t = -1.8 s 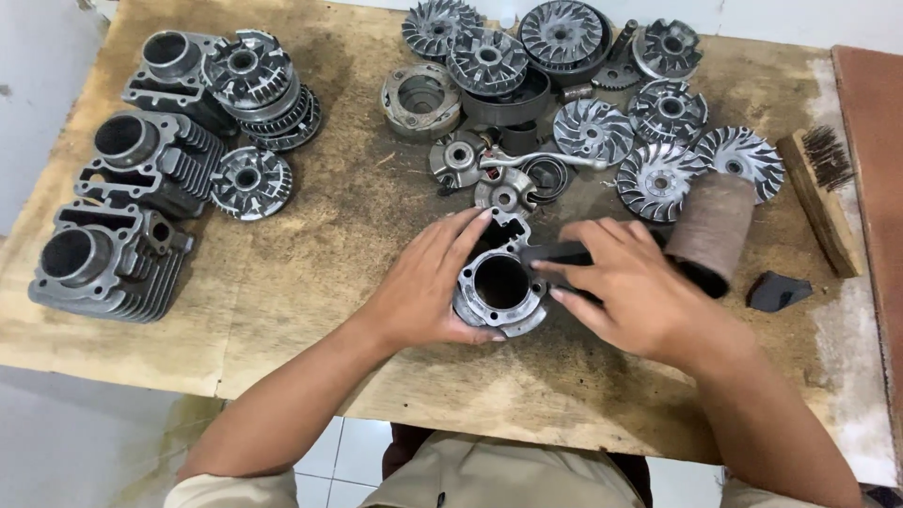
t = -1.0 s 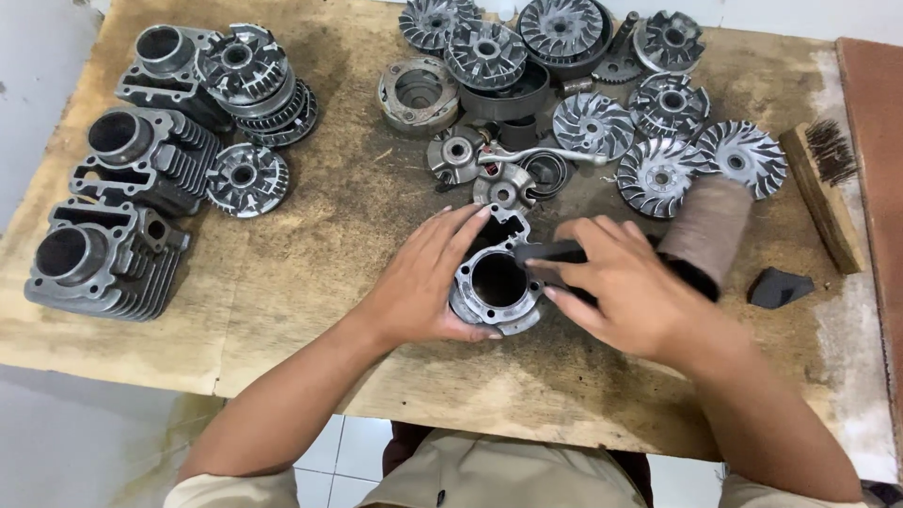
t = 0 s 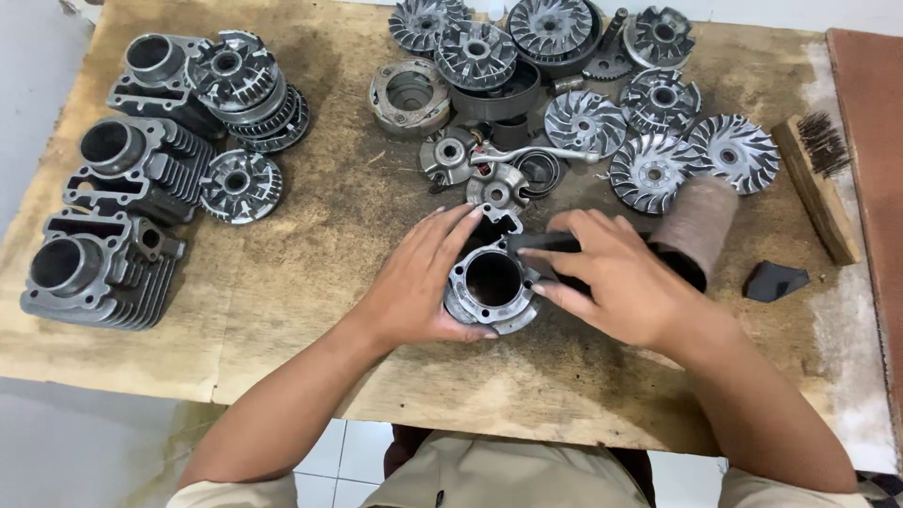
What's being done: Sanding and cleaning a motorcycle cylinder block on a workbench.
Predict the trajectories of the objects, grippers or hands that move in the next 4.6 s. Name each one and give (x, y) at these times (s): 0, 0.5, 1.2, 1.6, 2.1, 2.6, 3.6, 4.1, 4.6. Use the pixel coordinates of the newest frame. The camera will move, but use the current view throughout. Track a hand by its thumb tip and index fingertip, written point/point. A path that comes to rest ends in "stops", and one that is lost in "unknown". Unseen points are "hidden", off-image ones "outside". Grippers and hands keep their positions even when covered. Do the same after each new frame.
finned metal cylinder block: (491, 274) (488, 272) (490, 273) (485, 265) (477, 255) (477, 254) (481, 250) stops
curled roll of sandpaper: (677, 240) (682, 235) (695, 231) (717, 230) (676, 239) (594, 204) (578, 211) (571, 223) (574, 189)
left hand: (492, 338)/(477, 212) (490, 339)/(475, 212) (491, 337)/(471, 212) (485, 331)/(467, 219) (476, 313)/(459, 229) (481, 311)/(461, 229) (484, 321)/(461, 206) (480, 312)/(470, 217) (491, 318)/(470, 215)
right hand: (547, 294)/(529, 253) (559, 304)/(547, 280) (556, 280)/(541, 247) (575, 277)/(560, 240) (539, 276)/(526, 250) (541, 304)/(525, 284) (546, 294)/(532, 275) (535, 324)/(512, 307) (542, 267)/(529, 247)

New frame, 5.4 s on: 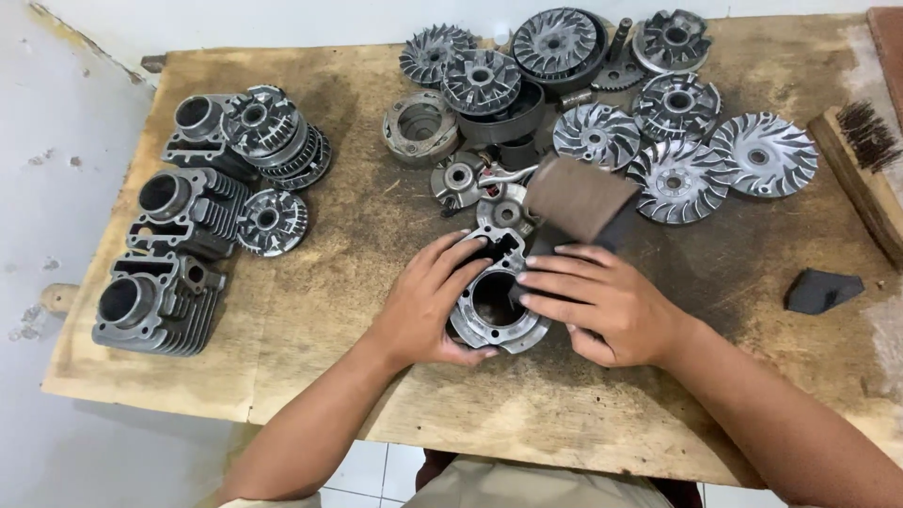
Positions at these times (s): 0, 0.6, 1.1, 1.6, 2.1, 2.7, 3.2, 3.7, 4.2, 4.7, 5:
finned metal cylinder block: (497, 291) (505, 306) (514, 295) (539, 267) (539, 269) (535, 282) (545, 280) (539, 278) stops
curled roll of sandpaper: (578, 212) (615, 206) (634, 208) (660, 184) (642, 170) (655, 185) (679, 262) (648, 272) (656, 291) (662, 284) (667, 284)
left hand: (500, 354)/(491, 259) (513, 388)/(498, 269) (531, 357)/(496, 263) (539, 329)/(517, 235) (531, 339)/(522, 235) (530, 353)/(514, 214) (545, 343)/(520, 212) (537, 342)/(514, 220) (524, 346)/(513, 219) (528, 336)/(514, 218) (527, 337)/(518, 215)
right hand: (565, 319)/(523, 302) (589, 274)/(543, 255) (587, 265)/(553, 242) (605, 255)/(579, 237) (591, 249)/(567, 232) (610, 245)/(590, 229) (581, 326)/(558, 276) (568, 339)/(546, 282) (546, 384)/(540, 313) (558, 357)/(549, 290) (562, 356)/(547, 294)

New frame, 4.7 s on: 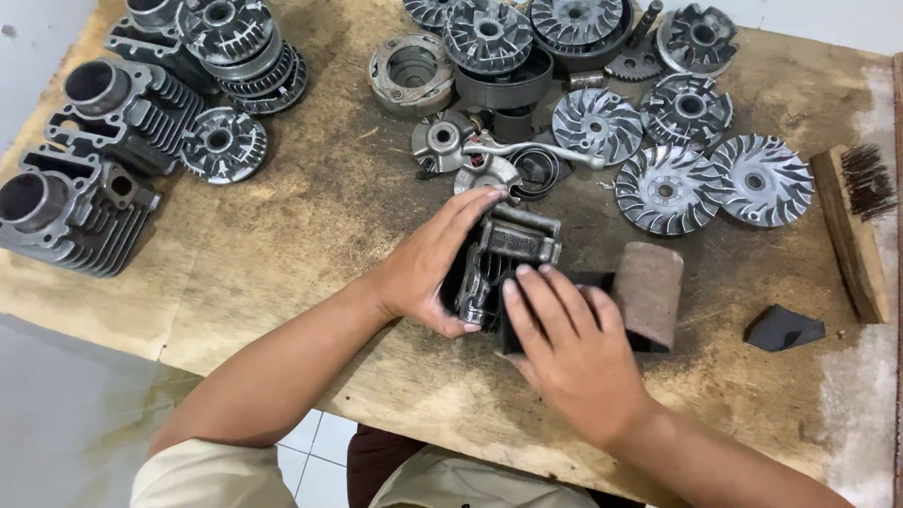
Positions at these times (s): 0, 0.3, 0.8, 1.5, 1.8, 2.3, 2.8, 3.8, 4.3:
finned metal cylinder block: (502, 270) (502, 269) (501, 265) (504, 266) (503, 266) (502, 265) (504, 263) (498, 248) (498, 244)
curled roll of sandpaper: (632, 302) (637, 303) (618, 287) (626, 324) (632, 315) (634, 304) (626, 331) (640, 287) (620, 257)
left hand: (481, 329)/(495, 198) (480, 330)/(499, 196) (478, 331)/(497, 196) (476, 333)/(500, 199) (480, 329)/(501, 200) (484, 324)/(499, 198) (481, 328)/(498, 195) (473, 298)/(487, 173) (474, 288)/(488, 168)
right hand: (508, 353)/(515, 284) (512, 354)/(511, 287) (514, 357)/(498, 310) (513, 355)/(510, 299) (530, 337)/(506, 281) (531, 341)/(503, 287) (526, 374)/(498, 315) (529, 341)/(496, 302) (528, 327)/(488, 314)

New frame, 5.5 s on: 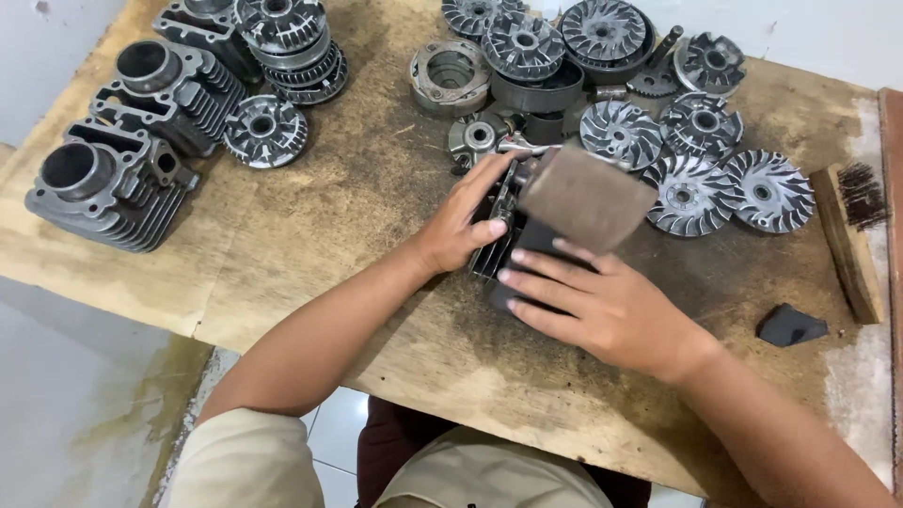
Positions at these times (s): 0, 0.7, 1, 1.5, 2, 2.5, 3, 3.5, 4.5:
curled roll of sandpaper: (576, 214) (583, 232) (597, 218) (644, 182) (604, 226) (607, 211) (592, 212) (581, 215) (590, 195)
left hand: (506, 230)/(529, 150) (504, 218)/(516, 159) (505, 213)/(515, 155) (516, 210)/(522, 152) (515, 210)/(517, 155) (517, 204)/(519, 154) (518, 202)/(522, 153) (518, 201)/(523, 151) (513, 210)/(520, 154)
right hand: (544, 311)/(511, 305) (561, 290)/(522, 283) (570, 276)/(536, 267) (608, 264)/(569, 250) (562, 289)/(526, 283) (560, 266)/(526, 257) (567, 271)/(526, 255) (545, 284)/(504, 262) (554, 282)/(514, 259)

